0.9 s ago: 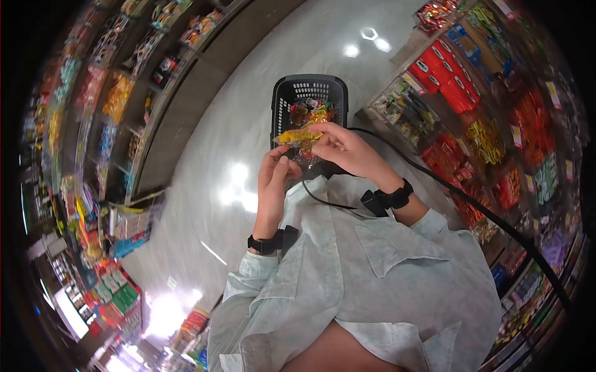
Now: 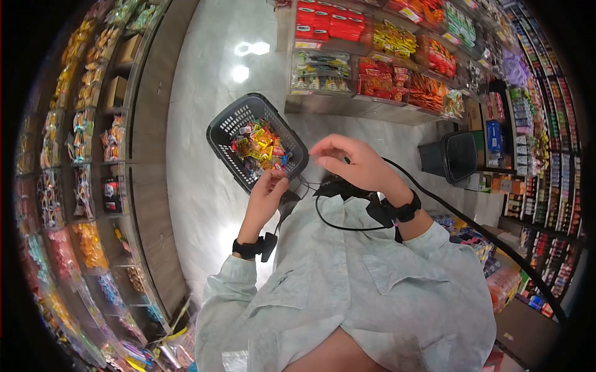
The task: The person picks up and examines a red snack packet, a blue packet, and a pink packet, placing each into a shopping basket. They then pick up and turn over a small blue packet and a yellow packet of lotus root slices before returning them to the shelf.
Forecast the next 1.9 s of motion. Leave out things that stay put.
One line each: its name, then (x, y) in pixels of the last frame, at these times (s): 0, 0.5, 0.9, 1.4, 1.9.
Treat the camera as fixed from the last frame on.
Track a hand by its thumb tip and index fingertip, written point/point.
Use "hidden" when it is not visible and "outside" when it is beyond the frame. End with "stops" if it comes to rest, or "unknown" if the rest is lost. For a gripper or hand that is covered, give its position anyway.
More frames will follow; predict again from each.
left hand: (285, 180)/(285, 176) (370, 179)/(367, 175) (434, 167)/(430, 162) (451, 141)/(448, 140) (453, 131)/(456, 126)
right hand: (321, 162)/(315, 154) (422, 155)/(416, 149) (448, 159)/(443, 153) (471, 112)/(466, 107) (456, 68)/(451, 65)

